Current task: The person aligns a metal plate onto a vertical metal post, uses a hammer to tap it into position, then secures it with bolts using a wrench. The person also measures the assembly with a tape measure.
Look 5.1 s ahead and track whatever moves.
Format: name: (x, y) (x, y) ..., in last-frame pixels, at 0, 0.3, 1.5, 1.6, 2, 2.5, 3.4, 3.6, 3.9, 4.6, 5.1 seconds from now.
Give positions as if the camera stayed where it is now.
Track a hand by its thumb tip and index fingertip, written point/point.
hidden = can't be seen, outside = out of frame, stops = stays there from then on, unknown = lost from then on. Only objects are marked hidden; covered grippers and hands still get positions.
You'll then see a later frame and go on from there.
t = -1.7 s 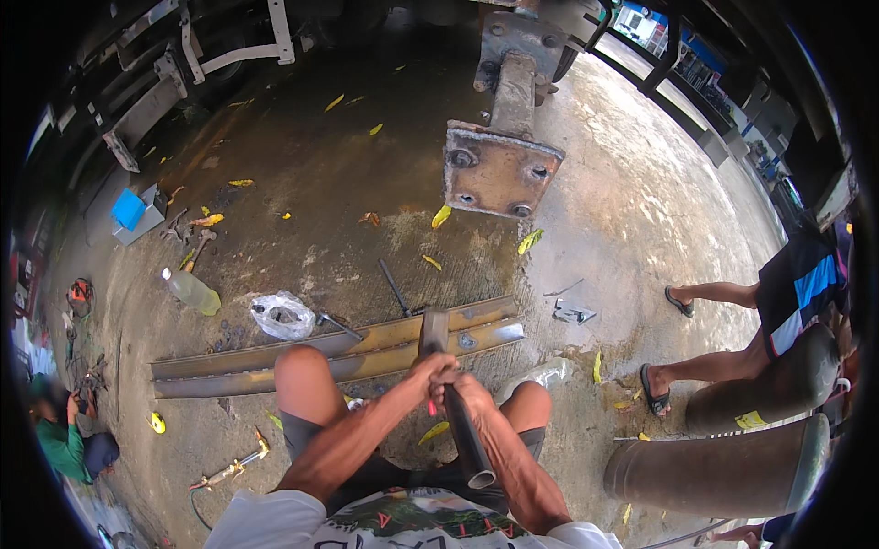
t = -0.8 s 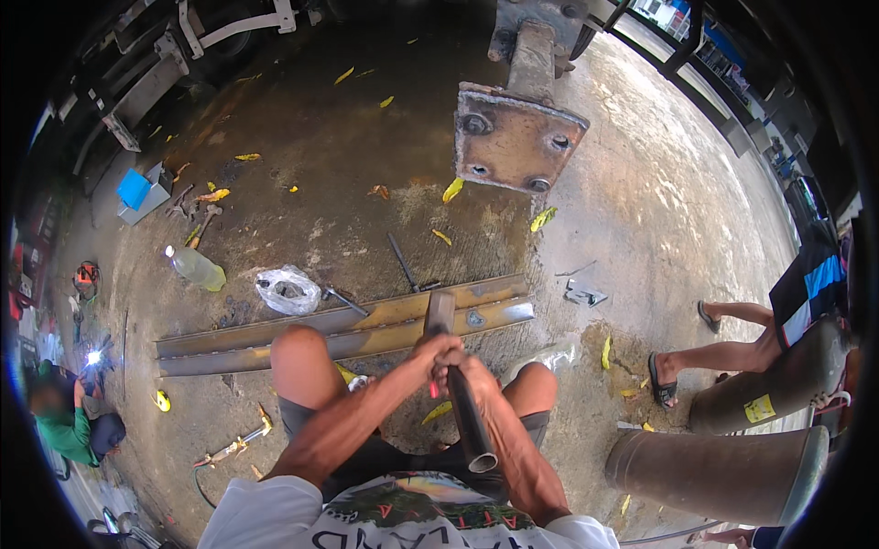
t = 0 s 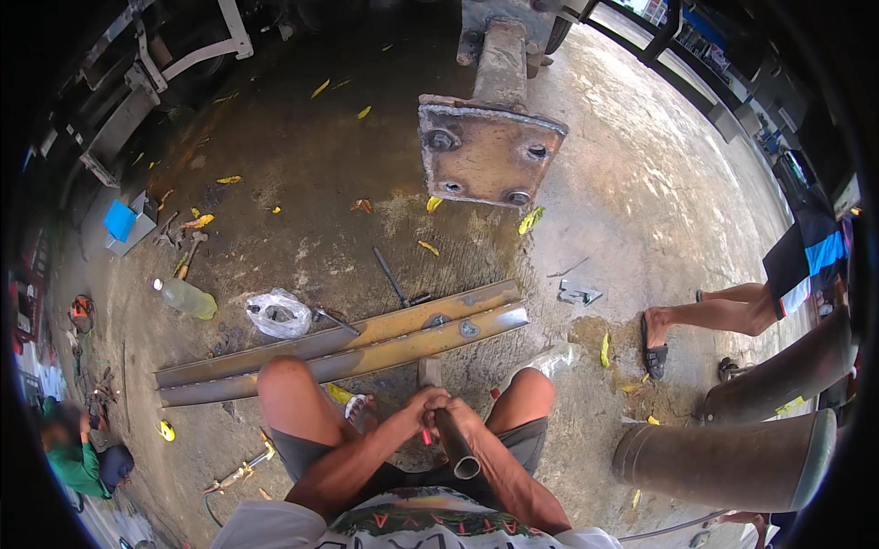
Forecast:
sledgehammer with steel pipe handle: (445, 421) (441, 336) (448, 395) (452, 407) (513, 392) (589, 394) (541, 439) stops
small pink lighter: (426, 436) (426, 431) (429, 406) (432, 423) (471, 412) hidden hidden hidden hidden (393, 221) (395, 206)
left hand: (439, 390)/(440, 398) (445, 276)/(439, 297) (439, 351)/(440, 359) (448, 373)/(449, 379) (505, 366)/(497, 382) (440, 347)/(435, 360) (469, 176)/(430, 151) (460, 171)/(421, 146) (473, 170)/(426, 148) (503, 187)/(446, 171) (504, 194)/(455, 174)
right hand: (427, 402)/(426, 406) (421, 311)/(421, 303) (431, 373)/(429, 378) (438, 388)/(433, 396) (503, 377)/(498, 379) (587, 388)/(585, 393) (548, 317)/(553, 309) (556, 164)/(557, 140) (518, 93)/(522, 119) (577, 106)/(561, 134) (602, 123)/(574, 155)

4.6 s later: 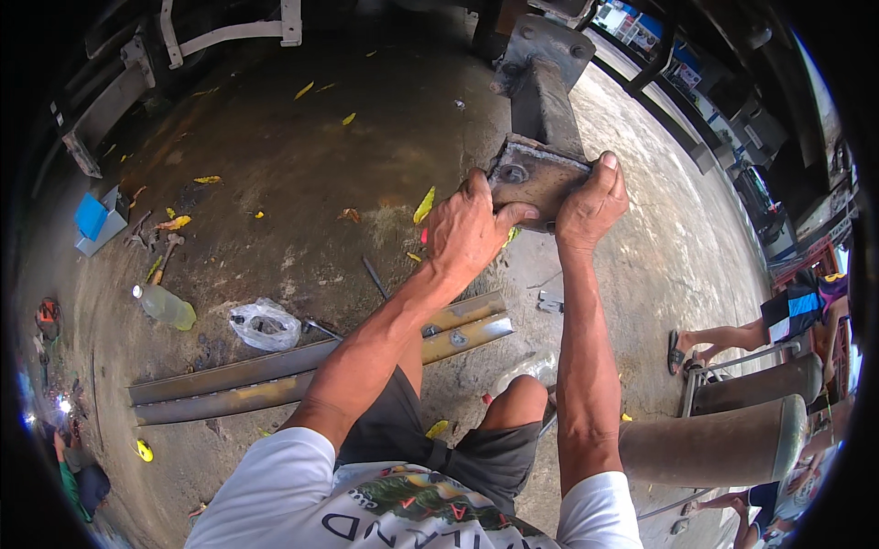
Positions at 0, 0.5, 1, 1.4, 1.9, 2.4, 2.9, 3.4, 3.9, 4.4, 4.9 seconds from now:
small pink lighter: (424, 236) (425, 221) (430, 225) (424, 227) (422, 233) (447, 160) (466, 109) (465, 104) (465, 106) (460, 91) (466, 97)
left hand: (534, 212)/(476, 191) (535, 218)/(484, 195) (536, 223)/(490, 195) (531, 225)/(484, 194) (530, 220)/(478, 189) (469, 97)/(452, 112) (517, 63)/(506, 66) (495, 41)/(488, 60) (493, 52)/(490, 62) (497, 65)/(496, 65) (495, 63)/(500, 65)
right hand: (611, 151)/(588, 169) (627, 167)/(597, 188) (633, 169)/(600, 185) (628, 170)/(597, 187) (624, 167)/(590, 181) (615, 169)/(589, 181) (600, 163)/(581, 182) (590, 165)/(574, 185) (595, 167)/(573, 185) stops

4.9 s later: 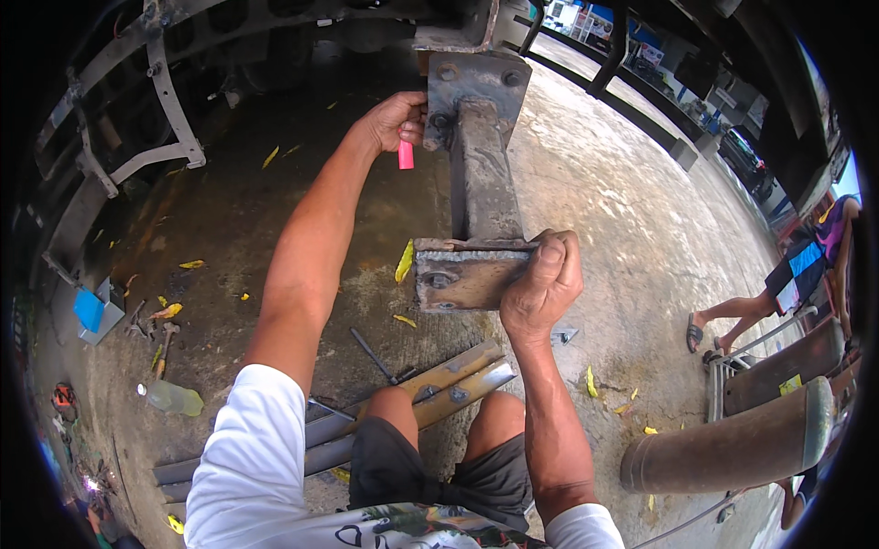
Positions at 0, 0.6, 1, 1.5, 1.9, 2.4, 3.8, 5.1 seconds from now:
small pink lighter: (405, 154) (401, 158) (405, 153) (402, 156) (408, 149) (396, 165) hidden (379, 155)
left hand: (429, 107)/(434, 108) (427, 111)/(432, 111) (426, 109)/(431, 107) (422, 113)/(433, 107) (430, 107)/(434, 105) (413, 111)/(424, 104) (423, 95)/(423, 85) (442, 110)/(443, 87)

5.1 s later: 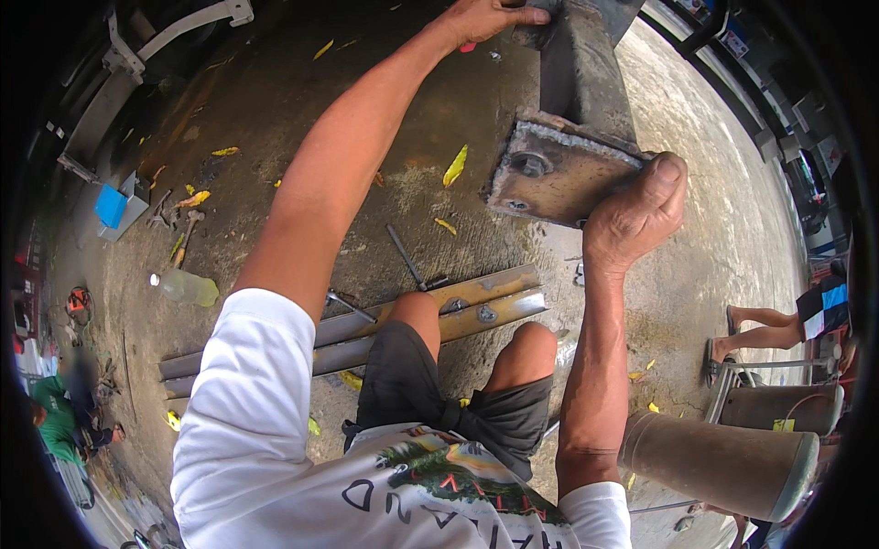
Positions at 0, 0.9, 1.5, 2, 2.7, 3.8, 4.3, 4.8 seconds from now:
ratchet wrench with socket: (352, 307) (352, 307) (352, 307) (351, 309) (498, 109) (478, 39) (534, 84) (534, 84)
left hand: (547, 18)/outside (553, 34)/(542, 2) (561, 28)/(566, 8) (549, 27)/(555, 8) (548, 9)/(540, 11) (541, 45)/(544, 17) stops
right hand: (671, 157)/(639, 163) (691, 200)/(647, 193) (358, 290)/(371, 283) (346, 313)/(350, 318) (475, 136)/(484, 131) (444, 34)/(442, 32) (514, 93)/(521, 98) (517, 95)/(522, 100)

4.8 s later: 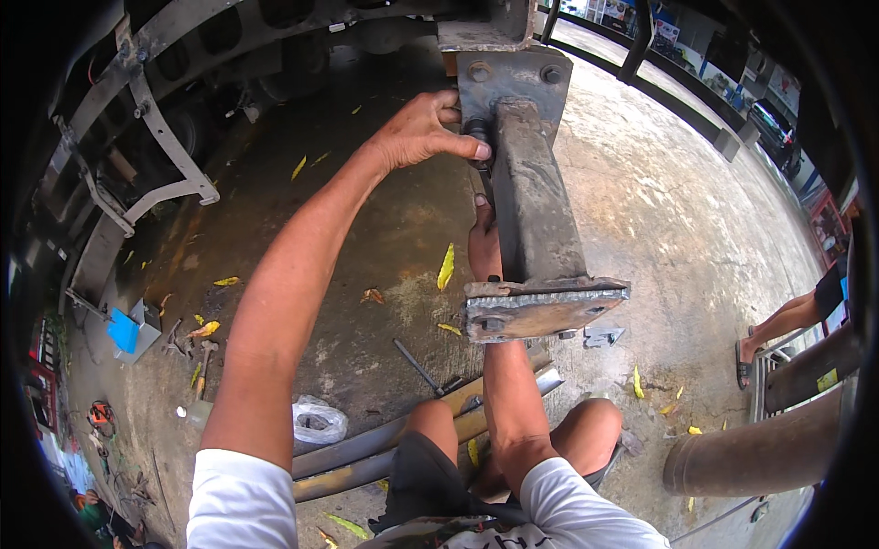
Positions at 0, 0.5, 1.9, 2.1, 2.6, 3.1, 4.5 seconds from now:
ratchet wrench with socket: (486, 189) (482, 183) (480, 185) (440, 175) (432, 171) (467, 178) (478, 181)
left hand: (485, 155)/(480, 115) (483, 155)/(478, 118) (483, 146)/(473, 119) (486, 148)/(477, 121) (487, 136)/(479, 118) (474, 124)/(472, 121) (483, 119)/(471, 121)
right hand: (474, 201)/(481, 202) (463, 193)/(469, 193) (455, 193)/(462, 187) (423, 175)/(421, 173) (418, 166)/(415, 173) (451, 178)/(461, 180) (464, 190)/(473, 199)

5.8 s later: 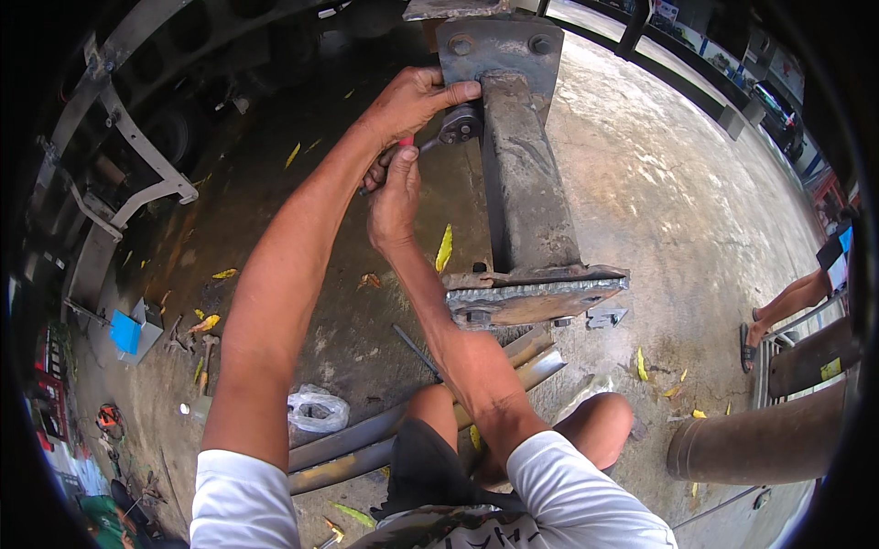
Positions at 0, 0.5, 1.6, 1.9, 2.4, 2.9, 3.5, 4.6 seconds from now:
ratchet wrench with socket: (423, 150) (423, 150) (458, 170) (467, 163) (415, 147) (453, 161) (431, 157) (426, 154)
small pink lighter: (407, 140) (404, 140) (387, 143) (387, 150) (393, 148) stops
left hand: (478, 91)/(466, 98) (478, 92)/(460, 104) (453, 86)/(442, 104) (460, 100)/(458, 102) (478, 105)/(457, 98) (479, 104)/(460, 98) (480, 99)/(465, 99) (481, 99)/(461, 109)
right hand: (416, 154)/(387, 167) (415, 150)/(394, 163) (455, 184)/(455, 197) (460, 170)/(464, 186) (430, 153)/(389, 161) (432, 163)/(429, 169) (418, 157)/(402, 172) (408, 155)/(392, 175)

